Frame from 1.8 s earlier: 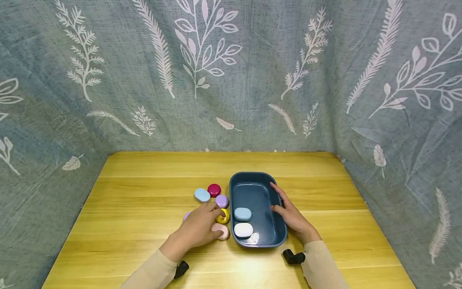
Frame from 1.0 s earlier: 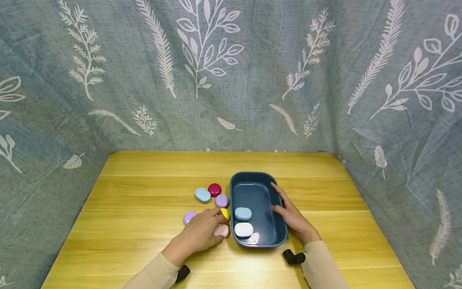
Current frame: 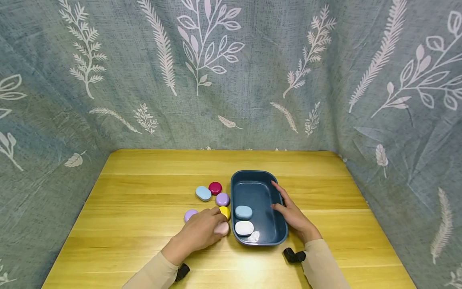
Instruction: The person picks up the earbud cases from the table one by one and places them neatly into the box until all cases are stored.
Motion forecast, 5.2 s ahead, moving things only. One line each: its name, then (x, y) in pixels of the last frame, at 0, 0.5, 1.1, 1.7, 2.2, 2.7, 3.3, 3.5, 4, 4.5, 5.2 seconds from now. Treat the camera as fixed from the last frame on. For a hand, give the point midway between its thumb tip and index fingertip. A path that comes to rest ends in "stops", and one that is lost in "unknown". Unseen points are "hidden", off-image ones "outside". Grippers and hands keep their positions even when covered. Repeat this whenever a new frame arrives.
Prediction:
pale pink oval earbud case: (222, 229) (220, 218) (222, 210) (226, 204) (230, 200) (234, 198) (238, 197) (239, 196) (241, 195) (243, 195) (245, 196)
left hand: (230, 225) (228, 216) (231, 207) (235, 201) (239, 197) (243, 195) (247, 194) (248, 193) (250, 193) stops

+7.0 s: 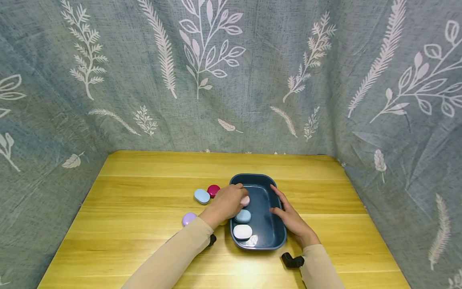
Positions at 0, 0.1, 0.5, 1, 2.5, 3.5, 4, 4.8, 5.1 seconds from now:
left hand: (250, 198) (250, 198) (250, 199) (250, 200) (253, 197) (249, 194) (239, 195) (219, 195) (216, 195)

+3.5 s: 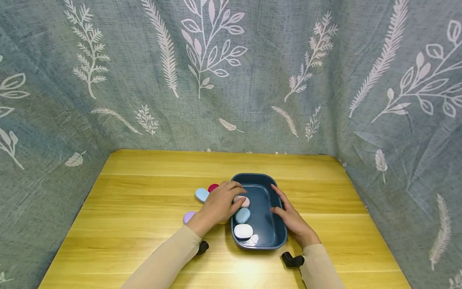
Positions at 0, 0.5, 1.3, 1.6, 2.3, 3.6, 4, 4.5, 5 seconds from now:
light blue oval earbud case: (202, 194) (202, 194) (202, 194) (207, 196) (207, 196) (207, 194) (209, 192) (212, 190) (217, 187)
left hand: (250, 194) (240, 195) (220, 194) (217, 194) (216, 195) (216, 193) (217, 191) (221, 189) (225, 185)

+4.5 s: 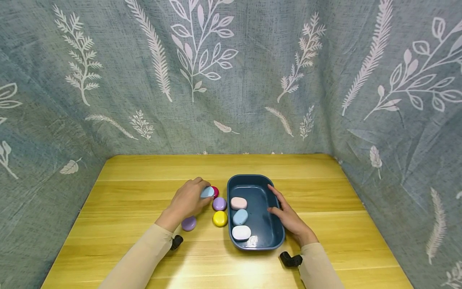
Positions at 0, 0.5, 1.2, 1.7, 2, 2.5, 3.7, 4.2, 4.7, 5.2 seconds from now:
light blue oval earbud case: (207, 192) (211, 189) (218, 188) (225, 186) (228, 185) (232, 185) (240, 185) (242, 187) (243, 189) (244, 191)
left hand: (217, 191) (221, 187) (228, 186) (234, 184) (238, 183) (241, 182) (251, 183) (253, 185) (253, 187) (253, 189)

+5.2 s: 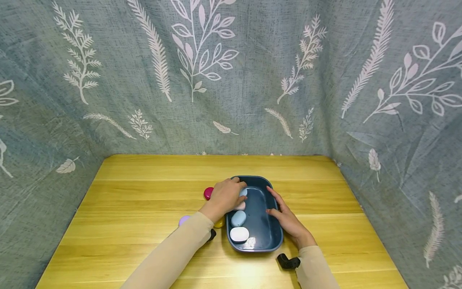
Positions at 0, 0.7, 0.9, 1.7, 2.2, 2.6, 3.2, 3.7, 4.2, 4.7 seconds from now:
left hand: (251, 190) (253, 192) (253, 192) (251, 192) (250, 194) (252, 192) (253, 192) (249, 190) (242, 189) (230, 193)

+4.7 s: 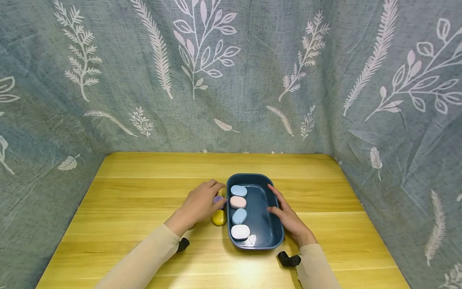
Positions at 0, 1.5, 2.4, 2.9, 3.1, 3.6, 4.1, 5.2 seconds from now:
round yellow earbud case: (219, 218) (220, 219) (219, 219) (216, 213) (216, 211) (220, 209) (230, 212) (247, 222)
left hand: (231, 191) (230, 215) (229, 215) (225, 210) (225, 208) (230, 206) (239, 210) (255, 220)

